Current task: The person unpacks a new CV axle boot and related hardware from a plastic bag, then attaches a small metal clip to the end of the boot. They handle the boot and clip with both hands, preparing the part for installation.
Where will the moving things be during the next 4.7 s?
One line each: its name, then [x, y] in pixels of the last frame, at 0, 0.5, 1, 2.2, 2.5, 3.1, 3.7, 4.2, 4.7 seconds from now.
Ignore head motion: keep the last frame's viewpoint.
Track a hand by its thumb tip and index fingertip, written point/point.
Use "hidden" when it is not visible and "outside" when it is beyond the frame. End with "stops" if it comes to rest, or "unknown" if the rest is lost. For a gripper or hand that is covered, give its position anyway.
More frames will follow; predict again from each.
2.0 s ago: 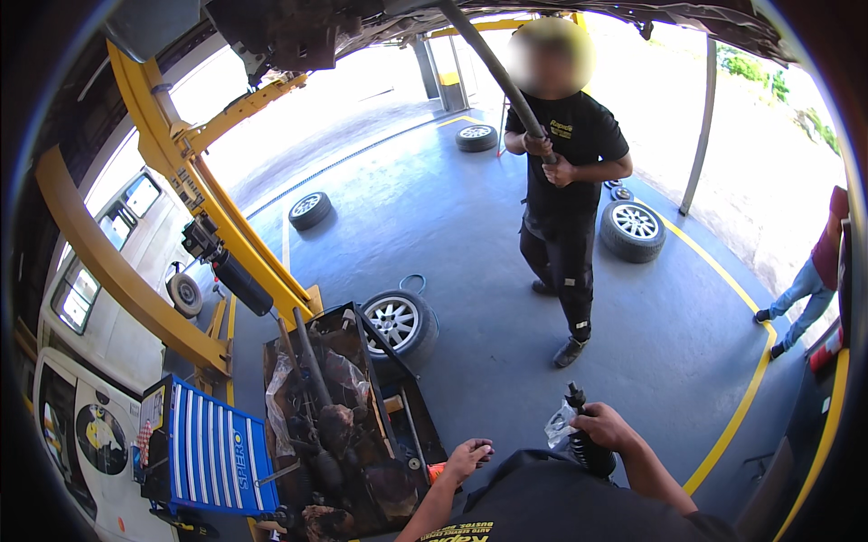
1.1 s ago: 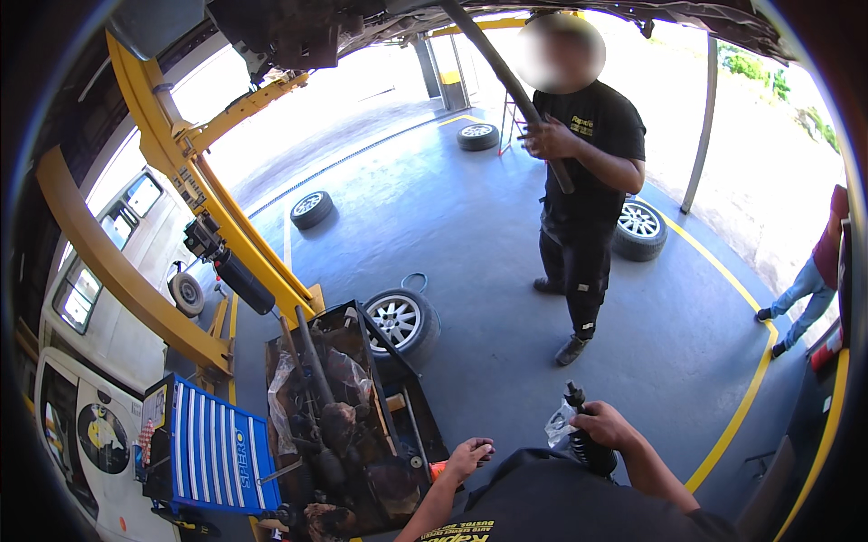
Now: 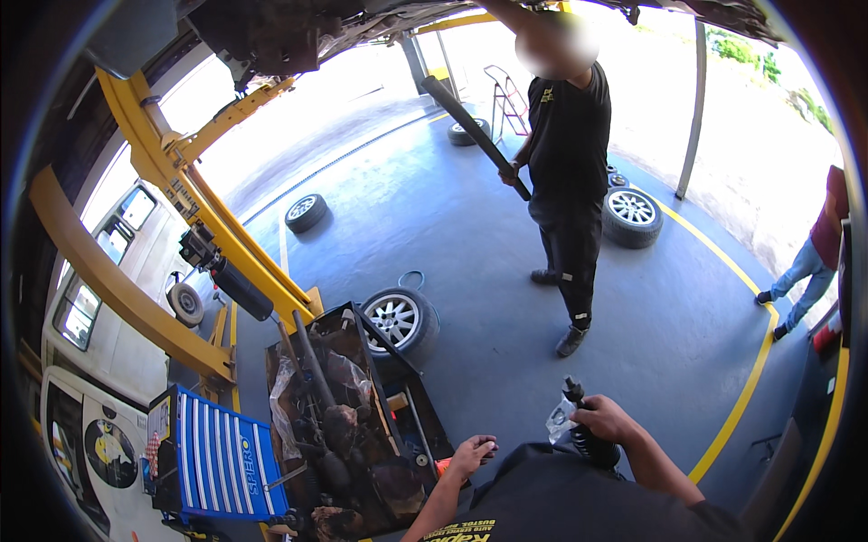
tie rod with black ribbed rubber boot: [590, 431] [590, 429] [586, 429] [565, 421] [569, 417] [562, 417] [542, 424] [554, 412] [569, 375]
small clear plastic bag: [560, 420] [560, 421] [556, 418] [529, 423] [533, 418] [521, 417] [506, 415] [513, 395] [526, 342]
metal lock washer ring: hidden hidden [555, 414] [526, 416] [529, 414] [512, 415] hidden hidden [527, 328]
left hand: [491, 442]/[494, 439] [494, 441]/[497, 438] [487, 442]/[491, 440] [510, 397]/[515, 383] [513, 403]/[514, 392] [512, 415]/[508, 398] [512, 408]/[510, 399] [511, 385]/[505, 370] [526, 349]/[525, 344]
right hand: [571, 414]/[579, 421] [571, 413]/[578, 421] [567, 412]/[572, 419] [541, 413]/[554, 416] [546, 407]/[557, 412] [530, 408]/[546, 413] [516, 409]/[520, 413] [526, 389]/[531, 393] [548, 347]/[549, 357]

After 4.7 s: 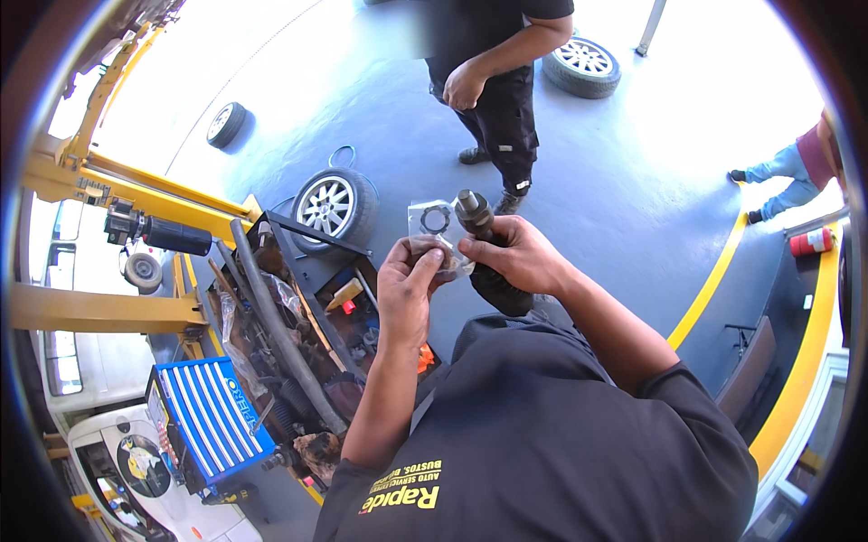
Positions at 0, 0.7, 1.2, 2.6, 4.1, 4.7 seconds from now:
tie rod with black ribbed rubber boot: [498, 274] [557, 179] [550, 172] [540, 177] [575, 201] [594, 208]
small clear plastic bag: [435, 237] [473, 193] [477, 184] [417, 110] [519, 148] [561, 163]
metal lock washer ring: [434, 218] [503, 167] hidden hidden [523, 124] [557, 146]
left hand: [434, 248]/[434, 239] [471, 190]/[465, 186] [505, 173]/[491, 167] [407, 123]/[420, 122] [492, 170]/[476, 150] [568, 146]/[555, 132]
right hand: [463, 242]/[471, 249] [517, 161]/[502, 162] [510, 161]/[505, 166] [501, 142]/[493, 148] [543, 177]/[549, 190] [564, 180]/[560, 185]

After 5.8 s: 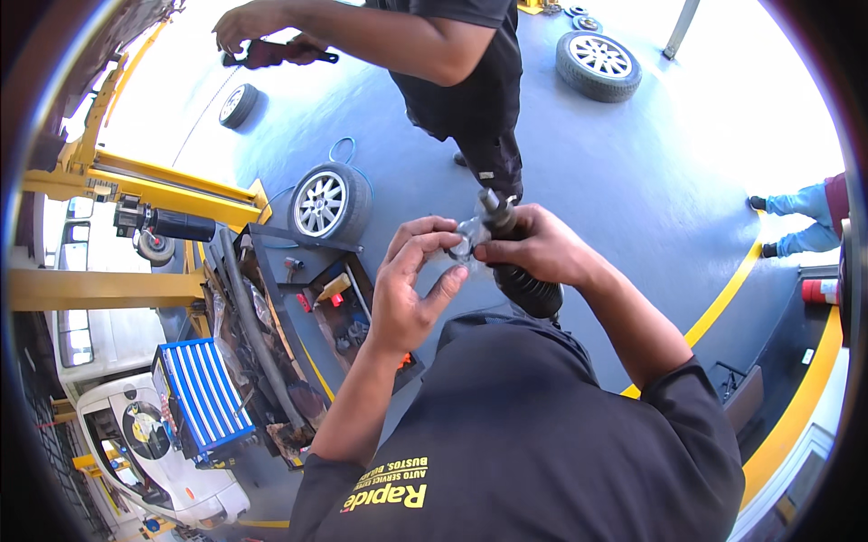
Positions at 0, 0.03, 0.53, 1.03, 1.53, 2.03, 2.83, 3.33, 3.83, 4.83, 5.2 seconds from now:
tie rod with black ribbed rubber boot: [522, 274] [519, 270] [479, 244] [484, 242] [555, 236] [401, 319] [313, 385] [307, 377] [309, 363] [294, 375] [292, 368]
small clear plastic bag: [467, 244] [464, 244] [463, 262] [463, 273] [392, 302] [383, 336] [299, 391] [299, 395] [288, 380] [270, 385] [270, 379]
metal lock washer ring: [460, 248] [457, 249] hidden hidden hidden hidden [296, 393] [288, 386] [283, 380] [275, 379] [277, 369]
left hand: [461, 270]/[457, 243] [461, 268]/[455, 241] [460, 246]/[455, 235] [459, 266]/[454, 267] [391, 313]/[394, 314] [365, 344]/[366, 330] [289, 399]/[287, 390] [292, 401]/[278, 386] [288, 381]/[272, 370] [267, 383]/[264, 372] [272, 376]/[266, 363]
right hand: [479, 252]/[478, 250] [478, 254]/[478, 251] [466, 246]/[469, 236] [468, 238]/[470, 234] [515, 214]/[534, 216] [358, 325]/[369, 311] [274, 389]/[296, 375] [267, 379]/[288, 366] [279, 363]/[295, 351] [276, 377]/[279, 370] [277, 372]/[277, 360]

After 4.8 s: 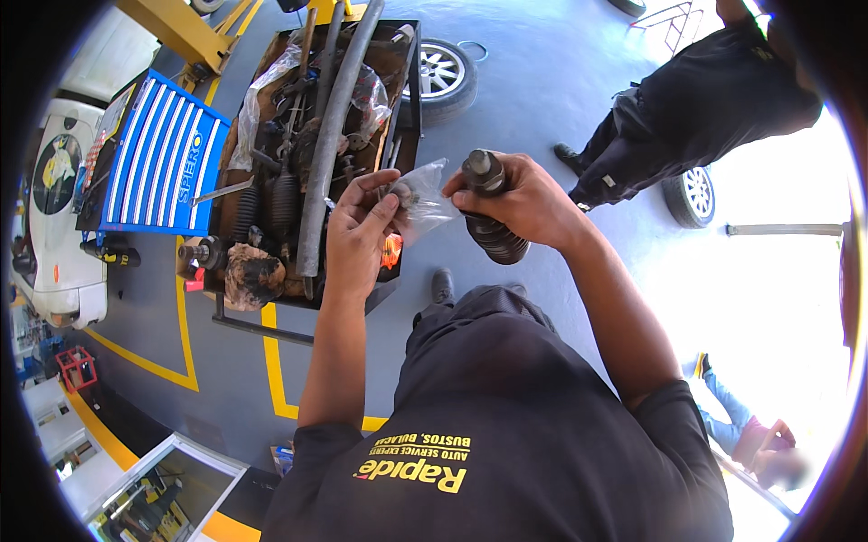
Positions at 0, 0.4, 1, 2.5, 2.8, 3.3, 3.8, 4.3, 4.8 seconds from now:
tie rod with black ribbed rubber boot: [494, 220] [519, 214] [506, 226] [559, 220] [583, 229] [599, 236] [576, 226] [615, 264] [659, 292]
small clear plastic bag: [420, 201] [445, 196] [463, 218] [334, 202] stops
metal lock washer ring: [403, 196] [426, 187] [453, 202] [556, 202] [585, 215] [563, 208] [569, 210] [621, 248] [674, 283]
left hand: [396, 192]/[395, 173] [422, 191]/[415, 167] [452, 202]/[442, 204] [550, 190]/[561, 168] [574, 231]/[587, 194] [568, 227]/[558, 183] [538, 221]/[562, 187] [606, 264]/[620, 231] [665, 299]/[679, 269]
right hand: [453, 199]/[455, 193] [483, 199]/[480, 183] [472, 207]/[480, 198] [553, 227]/[551, 202] [577, 235]/[573, 207] [569, 223]/[569, 208] [566, 227]/[567, 211] [604, 261]/[605, 256] [653, 287]/[659, 270]

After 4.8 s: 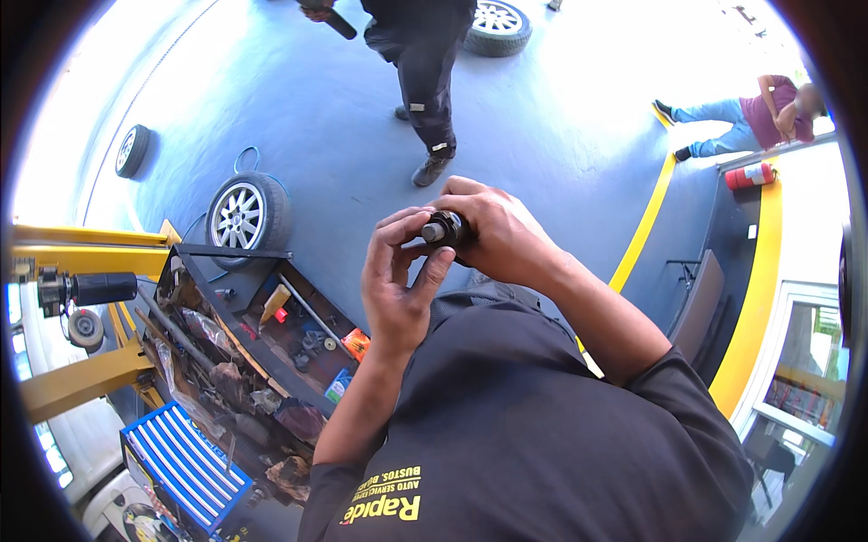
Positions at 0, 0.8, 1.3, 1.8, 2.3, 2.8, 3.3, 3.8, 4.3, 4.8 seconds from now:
tie rod with black ribbed rubber boot: [458, 233] [587, 149] [608, 110] [628, 53] [666, 49] [661, 38] [641, 8] outside outside outside
metal lock washer ring: [439, 230] [586, 132] [606, 77] [641, 36] [680, 39] [671, 27] outside outside outside outside
left hand: [449, 255]/[426, 215] [589, 151]/[580, 116] [616, 98]/[605, 68] [646, 50]/[642, 29] [681, 46]/[679, 34] [674, 34]/[671, 25] outside outside outside outside
right hand: [446, 240]/[433, 218] [575, 150]/[572, 127] [596, 99]/[596, 87] [630, 52]/[629, 48] [668, 52]/[666, 48] [661, 37]/[657, 32] [634, 6]/outside outside outside outside

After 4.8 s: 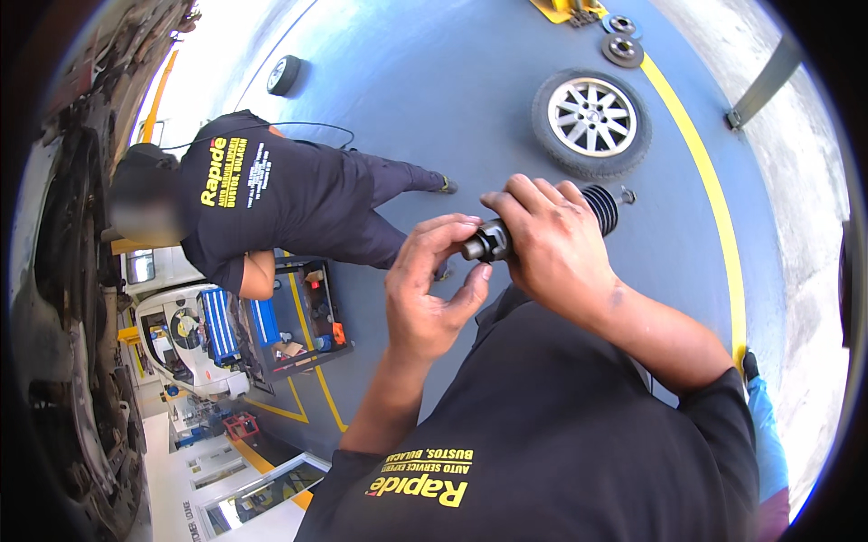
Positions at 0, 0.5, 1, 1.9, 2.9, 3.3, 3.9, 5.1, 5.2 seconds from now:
tie rod with black ribbed rubber boot: [549, 222] [574, 175] [450, 102] [342, 28] [326, 75] [355, 30] [399, 6] [393, 34] [393, 35]
metal lock washer ring: [481, 245] [520, 169] [393, 100] [275, 28] [259, 70] [294, 55] [347, 44] [348, 65] [349, 67]
left hand: [484, 267]/[470, 224] [524, 198]/[505, 150] [408, 117]/[382, 88] [285, 29]/[268, 28] [266, 66]/[260, 69] [284, 61]/[293, 54] [339, 51]/[348, 41] [344, 71]/[347, 66] [345, 73]/[346, 69]
right hand: [515, 237]/[496, 202] [539, 185]/[526, 146] [417, 113]/[418, 98] [341, 37]/[338, 29] [367, 87]/[373, 82] [387, 40]/[385, 15] [425, 6]/outside [423, 30]/[392, 9] [420, 31]/[389, 10]

